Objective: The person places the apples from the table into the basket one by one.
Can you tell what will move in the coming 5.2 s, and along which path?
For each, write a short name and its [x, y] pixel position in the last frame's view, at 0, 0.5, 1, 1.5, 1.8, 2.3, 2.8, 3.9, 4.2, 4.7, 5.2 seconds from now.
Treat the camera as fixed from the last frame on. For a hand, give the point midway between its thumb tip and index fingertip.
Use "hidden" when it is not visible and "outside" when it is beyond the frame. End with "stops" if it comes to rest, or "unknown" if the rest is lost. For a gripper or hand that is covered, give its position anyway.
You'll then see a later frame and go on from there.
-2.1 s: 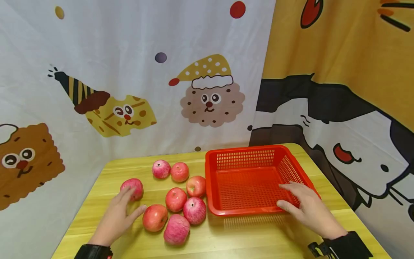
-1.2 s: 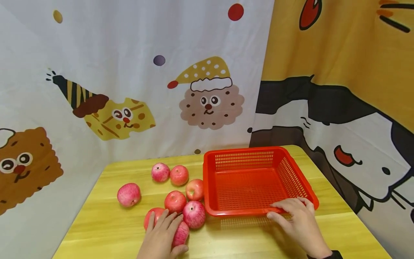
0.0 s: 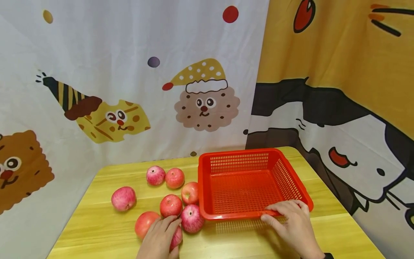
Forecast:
pink apple: [171, 237] [170, 232] [202, 204] [223, 202] [225, 205] stops
left hand: [180, 233] [180, 228] [210, 199] [231, 198] [232, 200] [232, 202] [214, 216] [159, 222] stops

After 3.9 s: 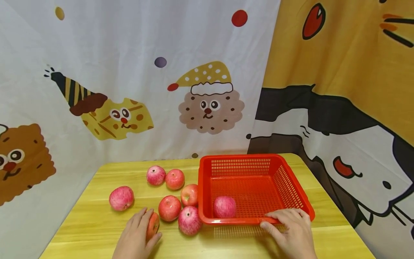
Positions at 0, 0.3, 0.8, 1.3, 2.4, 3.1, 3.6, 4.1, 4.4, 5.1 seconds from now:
orange-red apple: [148, 224] [148, 225] [149, 224] [149, 225] [150, 226] [148, 219] [195, 203] [216, 202] [225, 202] [219, 181]
left hand: [158, 223] [158, 223] [158, 224] [157, 225] [157, 228] [156, 219] [203, 205] [225, 203] [226, 209] [225, 211]

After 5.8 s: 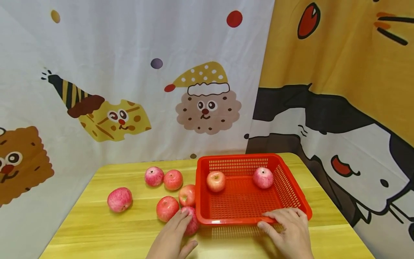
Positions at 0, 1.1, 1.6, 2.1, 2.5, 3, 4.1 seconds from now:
pink streaked apple: [189, 221] [192, 227] [191, 231] [191, 233] [193, 234] [193, 235] [188, 214]
left hand: [196, 229] [198, 230] [198, 234] [198, 236] [199, 237] [201, 239] [195, 215]

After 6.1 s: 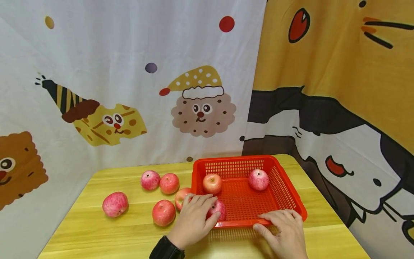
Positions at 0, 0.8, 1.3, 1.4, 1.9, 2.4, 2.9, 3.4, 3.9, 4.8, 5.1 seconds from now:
pink streaked apple: [215, 211] [207, 211] stops
red apple: [164, 213] [164, 213] [164, 213] [164, 213] [164, 216] [157, 218] [183, 200] [210, 204] [214, 204] [229, 209] [241, 201]
left hand: [219, 207] [175, 210] [172, 213] [172, 214] [172, 216] [165, 215] [190, 200] [219, 202] [229, 206] [240, 226] [238, 226]

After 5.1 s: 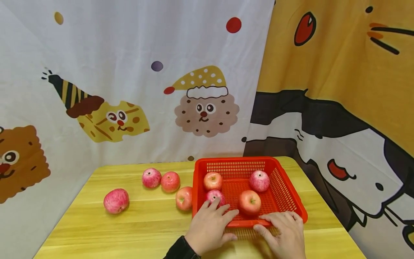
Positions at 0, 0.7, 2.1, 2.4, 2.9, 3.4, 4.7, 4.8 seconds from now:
red-yellow apple: [184, 199] [184, 199] [184, 199] [184, 199] [186, 198] [188, 205] [212, 205] [214, 206]
left hand: [239, 226] [237, 225] [237, 223] [216, 198] [191, 198] [197, 205] [218, 206] [219, 206]

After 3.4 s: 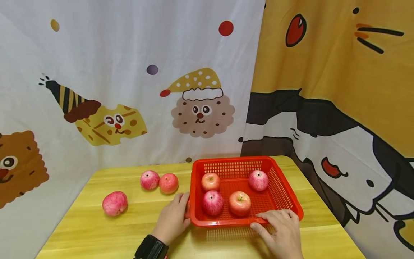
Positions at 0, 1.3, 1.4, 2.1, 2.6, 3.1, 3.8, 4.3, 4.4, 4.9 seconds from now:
red-yellow apple: [186, 206] [208, 205] [211, 205] [215, 206] stops
pink apple: [115, 204] [115, 204] [115, 204] [115, 204] [115, 204] [112, 203] [108, 207] [165, 193] [179, 192] [207, 192]
left hand: [194, 206] [214, 206] [215, 206] [214, 212] [165, 199] [123, 205] [113, 206] [172, 191] [187, 192] [216, 194]

